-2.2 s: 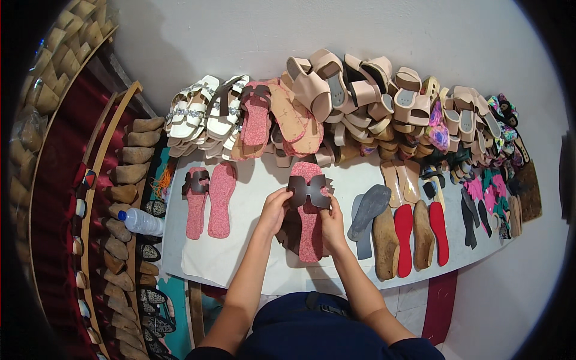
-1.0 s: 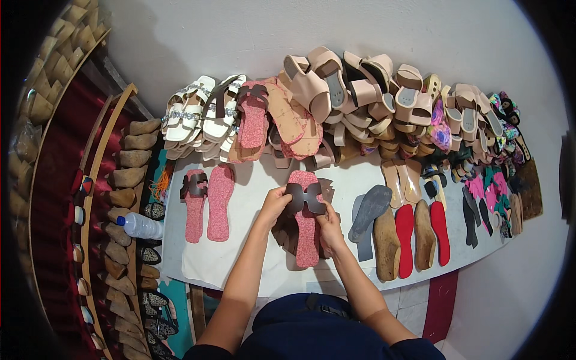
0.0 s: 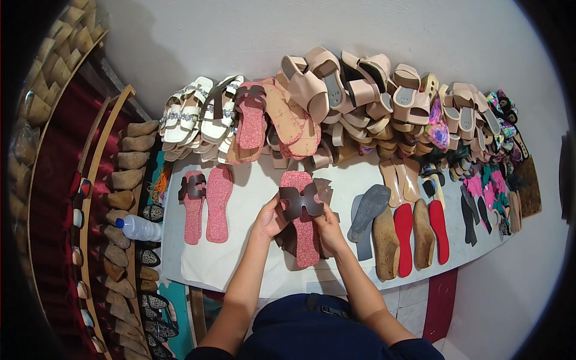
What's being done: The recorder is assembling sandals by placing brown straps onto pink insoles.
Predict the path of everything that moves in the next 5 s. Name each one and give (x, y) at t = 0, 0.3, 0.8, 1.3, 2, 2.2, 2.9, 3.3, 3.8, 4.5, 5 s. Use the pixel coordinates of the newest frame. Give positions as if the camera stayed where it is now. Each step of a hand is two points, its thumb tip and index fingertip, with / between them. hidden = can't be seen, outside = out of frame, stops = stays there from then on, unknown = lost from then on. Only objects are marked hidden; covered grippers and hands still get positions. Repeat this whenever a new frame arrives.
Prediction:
left hand: (279, 194)/(290, 191) (285, 198)/(291, 197) (291, 198)/(298, 197) (292, 201)/(296, 201) (288, 208)/(295, 196) (291, 206)/(296, 198) (291, 209)/(297, 201) (291, 207)/(297, 198) (302, 215)/(293, 195) (293, 214)/(298, 212) (299, 219)/(302, 215)

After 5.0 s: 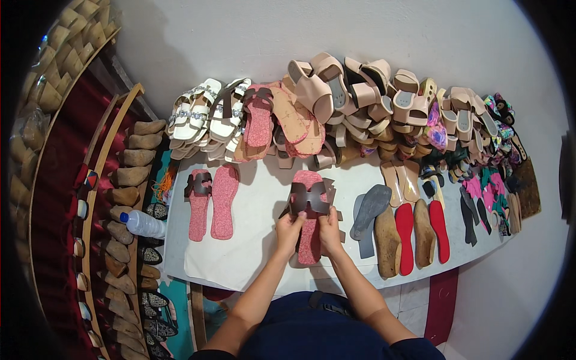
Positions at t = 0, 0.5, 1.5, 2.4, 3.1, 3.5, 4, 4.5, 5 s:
pink speckled insole: (309, 218) (291, 219) (213, 216) (199, 213) (199, 215) (201, 215) (199, 212) (198, 211) (194, 212)
dark brown H-shaped strap: (309, 197) (289, 196) (211, 197) (198, 195) (198, 194) (201, 195) (198, 195) (198, 194) (193, 195)
left hand: (303, 216)/(306, 212) (284, 217)/(284, 213) (215, 224)/(216, 218) (201, 218)/(201, 215) (203, 218)/(205, 216) (205, 220)/(207, 217) (203, 220)/(203, 217) (202, 223)/(196, 215) (215, 227)/(212, 218)
right hand: (320, 211)/(319, 205) (302, 212)/(301, 208) (229, 217)/(226, 216) (211, 212)/(216, 216) (212, 208)/(209, 209) (213, 210)/(210, 208) (211, 212)/(218, 212) (211, 217)/(220, 213) (226, 219)/(229, 214)

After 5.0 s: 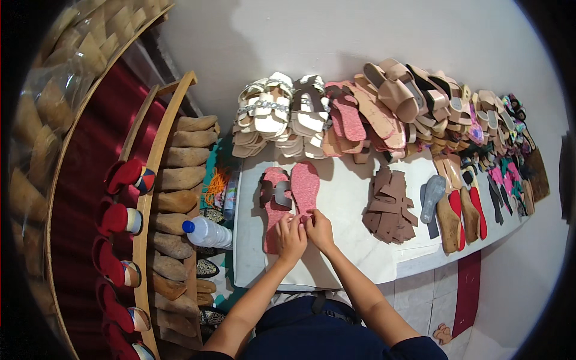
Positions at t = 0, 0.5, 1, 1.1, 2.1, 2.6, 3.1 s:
pink speckled insole: (305, 196) (309, 196) (311, 192) (317, 194) (368, 203) (394, 199) (379, 201)
left hand: (302, 227)/(298, 217) (321, 226)/(303, 209) (321, 222)/(304, 208) (326, 222)/(307, 209) (353, 212)/(355, 207) (375, 210)/(376, 201) (361, 209)/(362, 201)
right hand: (310, 217)/(310, 212) (330, 220)/(331, 216) (337, 217)/(335, 215) (336, 216)/(334, 214) (367, 218)/(360, 214) (392, 216)/(390, 210) (393, 208)/(393, 199)

